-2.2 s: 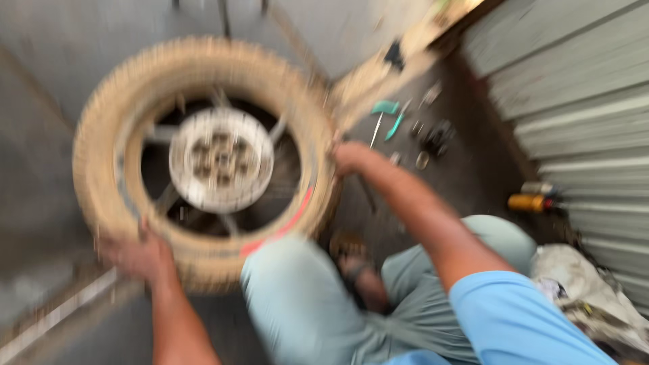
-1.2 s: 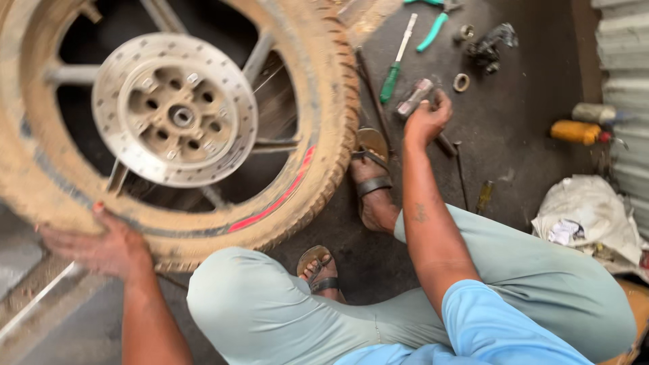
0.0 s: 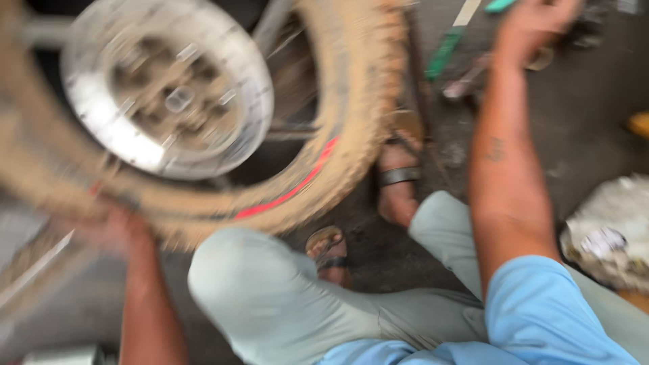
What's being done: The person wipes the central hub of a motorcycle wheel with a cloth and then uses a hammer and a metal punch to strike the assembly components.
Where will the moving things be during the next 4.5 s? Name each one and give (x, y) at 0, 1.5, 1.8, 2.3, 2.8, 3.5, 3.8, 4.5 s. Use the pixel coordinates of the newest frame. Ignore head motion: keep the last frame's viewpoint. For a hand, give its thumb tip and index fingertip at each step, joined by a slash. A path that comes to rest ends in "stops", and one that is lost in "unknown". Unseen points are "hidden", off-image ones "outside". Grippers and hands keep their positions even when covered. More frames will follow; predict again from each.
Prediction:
dusty motorcycle wheel with brake disc: (177, 99) (192, 122) (195, 115) (216, 79) (211, 71) (212, 65) (207, 69) (201, 73)
dark blue cleaning cloth: hidden hidden hidden hidden hidden (283, 70) (200, 78) hidden
left hand: (99, 190)/(45, 212) (119, 182)/(58, 199) (122, 180)/(59, 196) (119, 153)/(67, 172) (114, 160)/(62, 179) (111, 150)/(55, 169) (114, 152)/(58, 171) (116, 153)/(58, 175)

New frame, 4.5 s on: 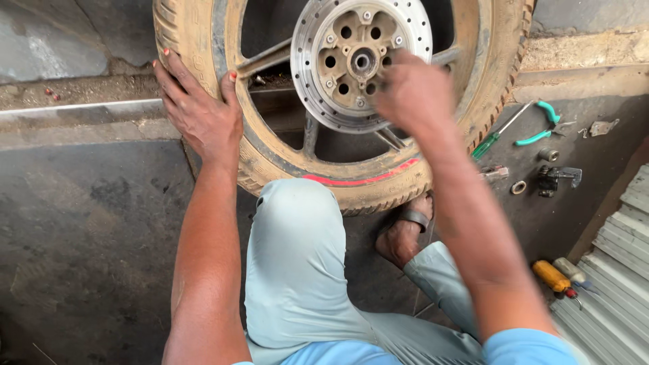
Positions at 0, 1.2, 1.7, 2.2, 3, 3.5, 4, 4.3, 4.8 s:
dark blue cleaning cloth: hidden (359, 60) (354, 43) (363, 58) (395, 82) (378, 49) (367, 61) (361, 67) (421, 50)
left hand: (232, 71)/(165, 52) (229, 77)/(167, 56) (228, 78)/(167, 62) (228, 85)/(169, 69) (224, 85)/(166, 68) (226, 85)/(168, 67) (230, 88)/(171, 66) (226, 91)/(168, 70) (227, 91)/(168, 72)
right hand: (384, 85)/(383, 71) (370, 82)/(356, 66) (388, 62)/(375, 55) (362, 75)/(365, 74) (411, 88)/(404, 77) (366, 79)/(354, 54) unknown

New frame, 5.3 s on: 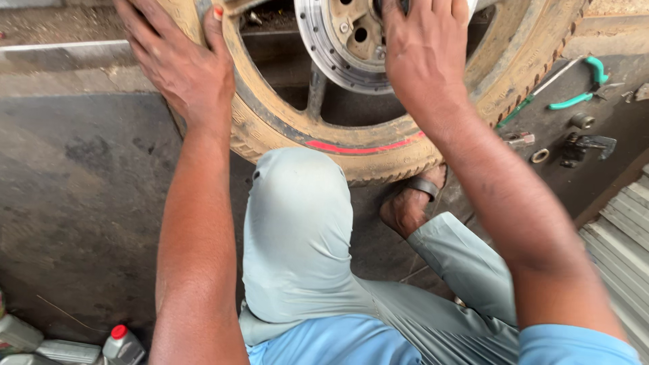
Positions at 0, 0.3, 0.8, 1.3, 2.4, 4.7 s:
dusty motorcycle wheel with brake disc: (379, 20) (382, 17) (380, 13) (372, 23) (378, 41) (379, 91)
dark blue cleaning cloth: (416, 4) (389, 7) (398, 22) (408, 38) hidden (278, 134)
left hand: (210, 32)/(136, 2) (209, 28)/outside (204, 24)/outside (203, 33)/(129, 10) (205, 34)/(133, 6) (193, 15)/outside
right hand: (399, 19)/outside (386, 39)/(393, 35) (411, 9)/outside (435, 15)/(427, 7) (412, 35)/(394, 18) (262, 197)/(256, 190)

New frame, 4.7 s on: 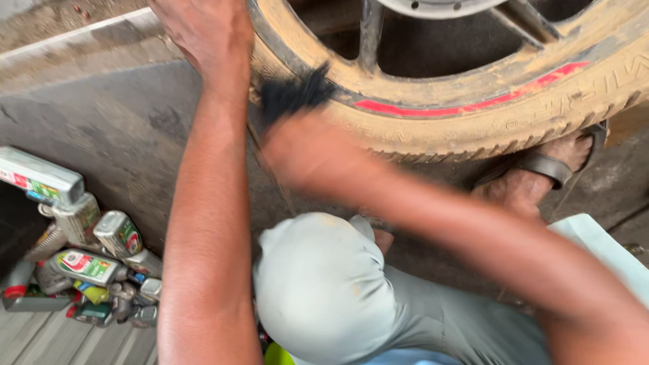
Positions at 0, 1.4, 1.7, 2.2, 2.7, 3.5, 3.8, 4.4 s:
dusty motorcycle wheel with brake disc: (436, 35) outside outside outside outside outside outside outside
dark blue cleaning cloth: (294, 94) outside outside outside outside outside outside outside
right hand: (280, 163)/(274, 156) outside outside outside outside outside outside outside

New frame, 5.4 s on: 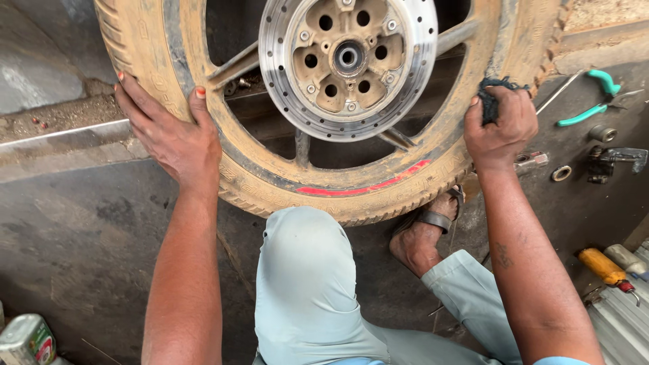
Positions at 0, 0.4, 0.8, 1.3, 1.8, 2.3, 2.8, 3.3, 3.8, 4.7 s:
dusty motorcycle wheel with brake disc: (348, 57) (348, 58) (350, 59) (350, 60) (350, 60) (362, 59) (360, 62) (316, 59) (290, 49) (342, 51)
dark blue cleaning cloth: (494, 98) (493, 99) (494, 100) (494, 102) (495, 101) (504, 101) (503, 103) (576, 128) (563, 124) (563, 124)
left hand: (196, 89)/(125, 80) (199, 85)/(123, 73) (201, 86)/(127, 74) (202, 88)/(129, 79) (202, 85)/(128, 74) (211, 87)/(133, 75) (219, 97)/(148, 86) (203, 111)/(136, 92) (184, 107)/(114, 89) (191, 91)/(117, 77)
right hand: (481, 100)/(491, 94) (480, 101)/(491, 95) (479, 101)/(492, 96) (480, 102)/(493, 95) (482, 101)/(493, 98) (490, 103)/(498, 98) (492, 104)/(513, 84) (589, 126)/(616, 119) (546, 135)/(560, 128) (576, 78)/(588, 64)

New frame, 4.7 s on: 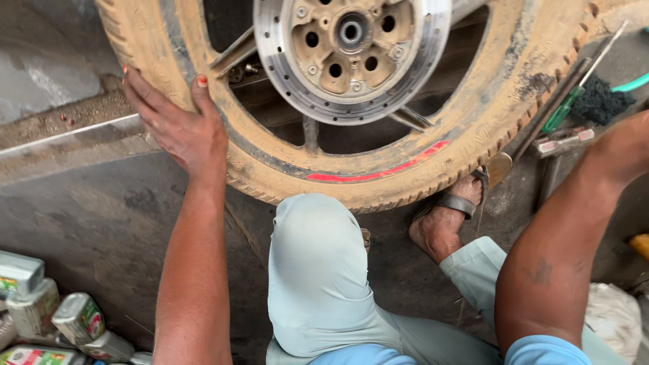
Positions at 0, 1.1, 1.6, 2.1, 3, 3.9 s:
small sledge hammer: (563, 145) (563, 145) (563, 145) (563, 145) (568, 155) (604, 172)
thin metal punch: hidden hidden (334, 11) (331, 105) (357, 89) (337, 71)
left hand: (198, 83)/(129, 73) (196, 86)/(130, 72) (200, 83)/(114, 71) (309, 87)/(287, 57) (362, 103)/(372, 96) (362, 82)/(380, 79)

